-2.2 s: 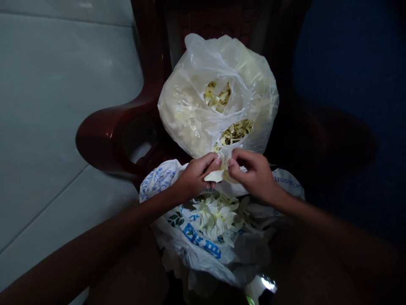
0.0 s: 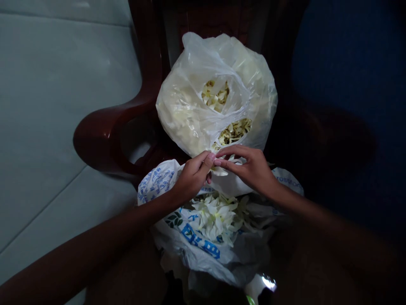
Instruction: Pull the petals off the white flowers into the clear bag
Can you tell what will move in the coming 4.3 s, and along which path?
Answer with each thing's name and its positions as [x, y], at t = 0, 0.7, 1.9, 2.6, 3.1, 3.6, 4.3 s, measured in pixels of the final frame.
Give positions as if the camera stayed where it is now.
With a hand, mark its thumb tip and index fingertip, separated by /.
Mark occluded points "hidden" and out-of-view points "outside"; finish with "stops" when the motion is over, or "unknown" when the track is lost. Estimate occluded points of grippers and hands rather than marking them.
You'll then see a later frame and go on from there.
white flower: [217, 168] [214, 156] [217, 166] [220, 165] [217, 165] [197, 156] [220, 179]
left hand: [214, 157]/[217, 166] [207, 152]/[212, 150] [212, 157]/[216, 151] [220, 163]/[221, 155] [217, 162]/[216, 155] [202, 155]/[201, 148] [221, 161]/[221, 159]
right hand: [220, 161]/[217, 159] [224, 162]/[219, 157] [222, 159]/[217, 154] [221, 163]/[217, 157] [219, 164]/[217, 162] [248, 134]/[248, 138] [217, 172]/[224, 170]

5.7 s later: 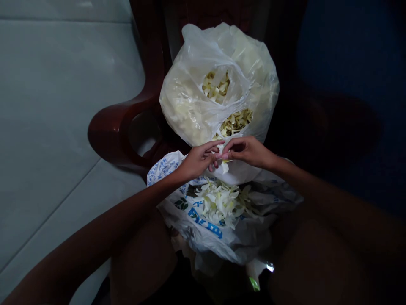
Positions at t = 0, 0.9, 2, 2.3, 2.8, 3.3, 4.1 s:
white sack with blue print: [221, 208] [221, 208] [221, 208] [221, 208] [221, 208] [221, 208] [221, 199]
white flower: [223, 162] [225, 163] [226, 162] [221, 162] [205, 156] [209, 156] [266, 105]
left hand: [222, 156]/[226, 142] [222, 157]/[226, 146] [223, 155]/[227, 146] [221, 158]/[226, 149] [204, 150]/[210, 142] [206, 154]/[214, 142] [192, 147]/[193, 141]
right hand: [225, 158]/[224, 157] [225, 158]/[224, 157] [225, 158]/[225, 159] [223, 163]/[222, 164] [212, 157]/[204, 153] [214, 157]/[209, 154] [261, 109]/[262, 114]

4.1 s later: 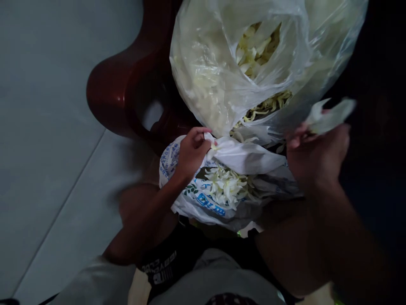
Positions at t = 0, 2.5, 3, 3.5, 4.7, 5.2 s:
white sack with blue print: [227, 182] [212, 202] [213, 197] [217, 187] hidden [214, 167]
left hand: [212, 143]/[213, 134] [250, 137]/[248, 137] [253, 126]/[245, 127] [239, 186]/[221, 196] unknown
right hand: [317, 120]/[314, 126] [219, 196]/[216, 188] [220, 195]/[217, 190] [227, 177]/[224, 177] [257, 102]/[256, 101] [254, 100]/[258, 95]

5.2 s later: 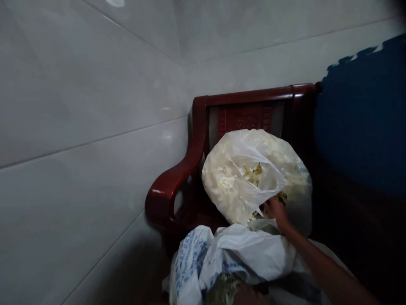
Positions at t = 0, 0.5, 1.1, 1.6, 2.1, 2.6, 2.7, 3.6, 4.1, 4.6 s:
white sack with blue print: [244, 273] [244, 273] [256, 277] [258, 286] [257, 283] outside outside outside outside outside
white flower: hidden hidden [253, 227] [249, 240] [253, 244] [255, 246] [255, 245] [258, 250] stops
right hand: [263, 196]/[265, 192] [276, 196]/[276, 199] [257, 263]/[252, 267] [251, 232]/[253, 229] [251, 237]/[247, 237] [254, 235]/[253, 243] [255, 235]/[254, 243] [256, 242]/[257, 247] [257, 241]/[254, 244] [257, 240]/[254, 233]

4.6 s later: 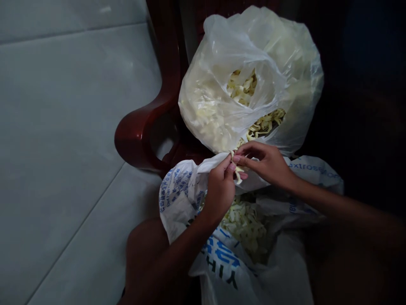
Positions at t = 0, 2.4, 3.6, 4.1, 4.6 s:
white sack with blue print: [244, 225] [245, 253] [238, 254] [236, 249] [231, 245]
white flower: [237, 169] [206, 161] [242, 187] [242, 191] [233, 185]
left hand: [237, 163]/[244, 153] [202, 155]/[206, 155] [242, 187]/[246, 179] [241, 188]/[240, 178] [235, 181]/[232, 178]

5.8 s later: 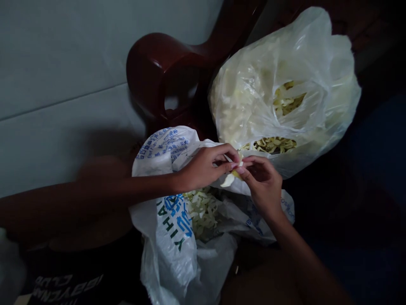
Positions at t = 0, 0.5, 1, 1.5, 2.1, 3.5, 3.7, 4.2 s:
white flower: [232, 175] [230, 173] [233, 174] [236, 174] [237, 172] [227, 162] [237, 168] hidden
left hand: [238, 165]/[240, 164] [236, 163]/[239, 163] [241, 161]/[240, 168] [240, 165]/[240, 170] [238, 163]/[237, 173] [230, 148]/[230, 153] [240, 155]/[238, 170] [235, 149]/[236, 155]
right hand: [239, 170]/[244, 161] [241, 171]/[238, 168] [240, 170]/[241, 166] stops

